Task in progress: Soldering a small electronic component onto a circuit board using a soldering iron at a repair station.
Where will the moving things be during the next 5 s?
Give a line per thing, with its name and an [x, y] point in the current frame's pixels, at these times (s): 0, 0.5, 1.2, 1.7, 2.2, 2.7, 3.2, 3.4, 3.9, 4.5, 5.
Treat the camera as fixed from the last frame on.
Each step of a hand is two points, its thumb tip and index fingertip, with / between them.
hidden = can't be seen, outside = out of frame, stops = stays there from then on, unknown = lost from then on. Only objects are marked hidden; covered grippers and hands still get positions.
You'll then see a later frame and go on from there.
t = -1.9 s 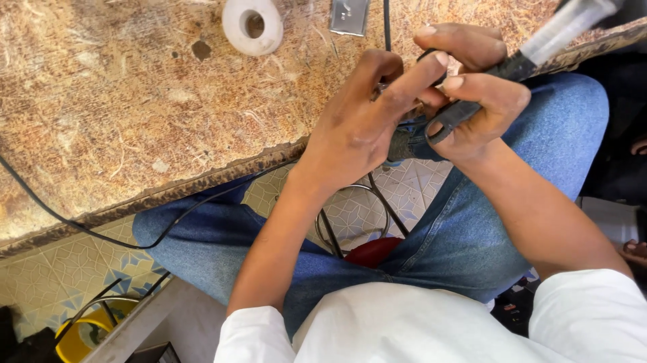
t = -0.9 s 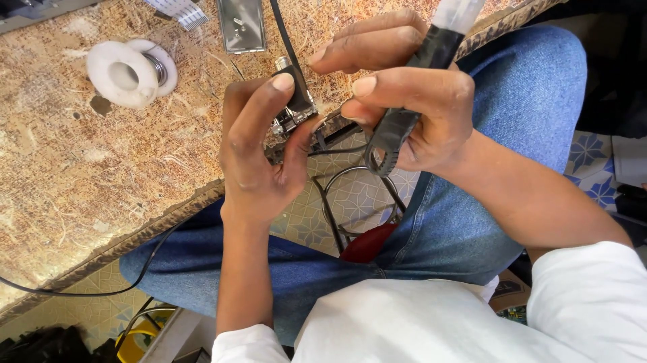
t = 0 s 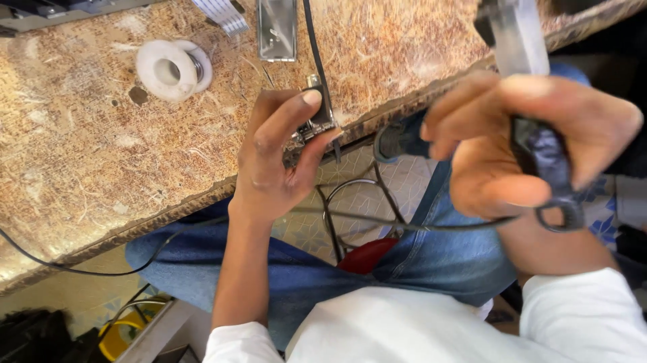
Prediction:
soldering iron with black and clear handle: [522, 55] [546, 102] [508, 163] [501, 174] [538, 128] [532, 84] [524, 82] [529, 81] [527, 70] [407, 60] [416, 86]
small metal-framed circuit board with black connector: [313, 121] [313, 126] [321, 132] [321, 135] [318, 130] [308, 135] [316, 132] [320, 131] [320, 137] [355, 129] [348, 159]
left hand: [332, 132]/[306, 104] [329, 136]/[304, 108] [313, 133]/[317, 119] [314, 141]/[317, 124] [333, 138]/[307, 116] [325, 137]/[273, 77] [336, 134]/[301, 87] [338, 137]/[309, 89] [347, 137]/[322, 100] [358, 142]/[379, 131] [365, 156]/[336, 131]
right hand: [513, 195]/[515, 74] [594, 150]/[595, 126] [618, 191]/[553, 174] [601, 208]/[531, 192] [624, 174]/[583, 137] [606, 121]/[561, 96] [592, 118]/[559, 90] [598, 117]/[563, 85] [596, 111]/[564, 73] [376, 142]/[416, 87] [383, 159]/[408, 116]

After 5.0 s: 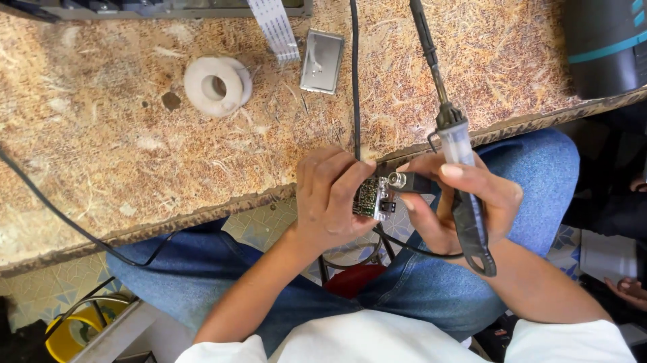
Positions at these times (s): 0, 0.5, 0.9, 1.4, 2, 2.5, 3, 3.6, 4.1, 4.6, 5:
soldering iron with black and clear handle: [455, 141] [465, 151] [466, 151] [466, 149] [449, 149] [444, 155] [428, 155] [398, 148] [385, 164] [409, 170] [407, 162]
small metal-framed circuit board with black connector: [376, 197] [389, 198] [388, 200] [392, 197] [392, 198] [391, 197] [383, 197] [352, 197] [345, 213] [349, 238] [343, 228]
left hand: [391, 195]/[367, 167] [380, 188]/[375, 173] [387, 170]/[368, 180] [387, 165]/[373, 178] [388, 168]/[375, 181] [379, 189]/[379, 180] [376, 187]/[371, 185] [376, 192]/[350, 144] [368, 214]/[345, 174] [368, 240]/[356, 192] [363, 233]/[360, 189]
right hand: [410, 202]/[445, 169] [435, 203]/[457, 181] [437, 205]/[464, 189] [433, 196]/[453, 190] [426, 196]/[439, 176] [420, 191]/[425, 181] [407, 189]/[406, 180] [377, 202]/[371, 177] [379, 207]/[366, 190] [374, 221]/[389, 198] [363, 215]/[383, 196]

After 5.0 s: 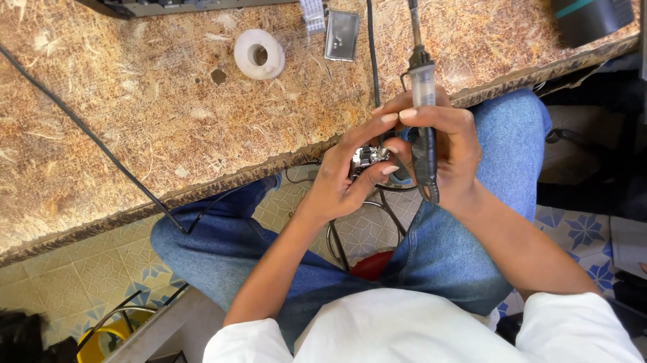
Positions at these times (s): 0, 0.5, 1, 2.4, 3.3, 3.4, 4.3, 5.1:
soldering iron with black and clear handle: [423, 83] [414, 68] [430, 71] [456, 97] [437, 95] [442, 97] [445, 103] [431, 97]
small metal-framed circuit board with black connector: [372, 155] [376, 169] [377, 171] [377, 174] [376, 172] stops
left hand: [388, 166]/[384, 117] [372, 150]/[388, 106] [374, 150]/[395, 112] [375, 160]/[389, 133] [367, 152]/[387, 123] [366, 153]/[371, 111] [361, 151]/[388, 127] [359, 150]/[380, 119]
right hand: [388, 140]/[404, 116] [393, 126]/[417, 93] [398, 138]/[427, 104] [401, 162]/[439, 135] [388, 151]/[420, 130] [391, 151]/[423, 131] [387, 155]/[421, 138] [384, 148]/[411, 128]

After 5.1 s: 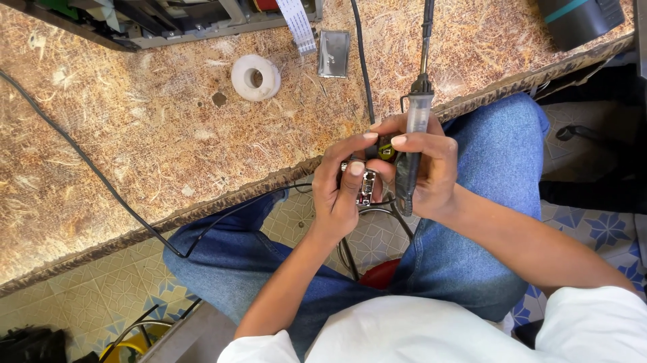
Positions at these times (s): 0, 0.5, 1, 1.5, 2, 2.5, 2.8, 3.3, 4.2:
soldering iron with black and clear handle: [419, 110] [415, 116] [412, 110] [410, 117] [404, 116] [394, 113] [397, 111] [399, 112] [404, 115]
small metal-framed circuit board with black connector: [365, 183] [358, 182] [356, 181] [357, 178] stops
left hand: [351, 164]/[370, 134] [348, 161]/[363, 136] [347, 161]/[368, 137] [344, 162]/[352, 129] [340, 157]/[350, 122] [341, 153]/[348, 119] [343, 151]/[350, 119] [345, 153]/[355, 124] [348, 153]/[354, 123]
right hand: [377, 160]/[401, 140] [375, 159]/[396, 146] [370, 161]/[395, 144] [370, 162]/[392, 148] [367, 157]/[386, 148] [360, 152]/[374, 142] [363, 151]/[377, 139] [366, 152]/[378, 142] [369, 153]/[378, 148]

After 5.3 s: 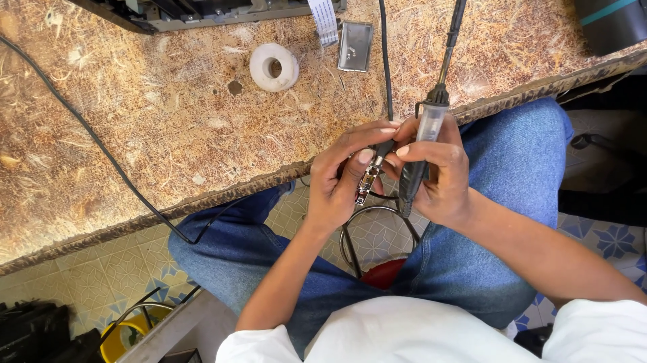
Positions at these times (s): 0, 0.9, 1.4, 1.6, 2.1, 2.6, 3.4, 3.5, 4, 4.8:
soldering iron with black and clear handle: [432, 120] [430, 124] [432, 122] [430, 121] [434, 117] [531, 106] [461, 157] [460, 156] [456, 157] [462, 160]
small metal-framed circuit board with black connector: [369, 176] [366, 177] [368, 177] [366, 177] [367, 175] [317, 157] stops
left hand: [365, 150]/[388, 132] [363, 153]/[385, 132] [364, 152]/[373, 115] [364, 153]/[377, 119] [363, 153]/[376, 126] [308, 136]/[312, 109] [310, 138]/[318, 113] stops
right hand: [384, 157]/[396, 149] [387, 161]/[400, 155] [388, 160]/[401, 154] [388, 160]/[401, 154] [393, 161]/[406, 148] [578, 163]/[549, 102] [489, 148]/[481, 148] [486, 149]/[479, 148] [483, 151]/[476, 149] [490, 155]/[483, 151]

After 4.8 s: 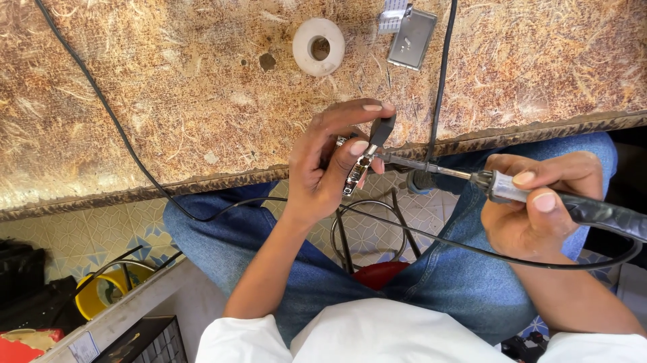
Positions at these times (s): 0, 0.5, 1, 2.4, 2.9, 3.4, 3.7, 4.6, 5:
soldering iron with black and clear handle: [508, 188] [516, 190] [515, 187] [559, 181] [551, 181] [561, 188] [539, 205] [536, 204] [552, 191]
small metal-framed circuit board with black connector: [359, 166] [359, 166] [357, 166] [346, 162] [359, 162] [346, 170] [340, 176] [336, 167] [364, 160]
left hand: [359, 142]/[375, 114] [360, 143]/[374, 116] [359, 142]/[368, 112] [326, 128]/[330, 112] [338, 142]/[337, 127] [329, 127]/[331, 104] [337, 125]/[342, 110] [312, 130]/[338, 115] [350, 131]/[380, 111]
right hand: [547, 191]/[533, 182] [557, 195]/[541, 187] [556, 192]/[540, 183] [588, 215]/[584, 180] [572, 221]/[575, 179] [609, 220]/[582, 182] [589, 220]/[554, 204] [584, 223]/[545, 204] [606, 208]/[561, 188]

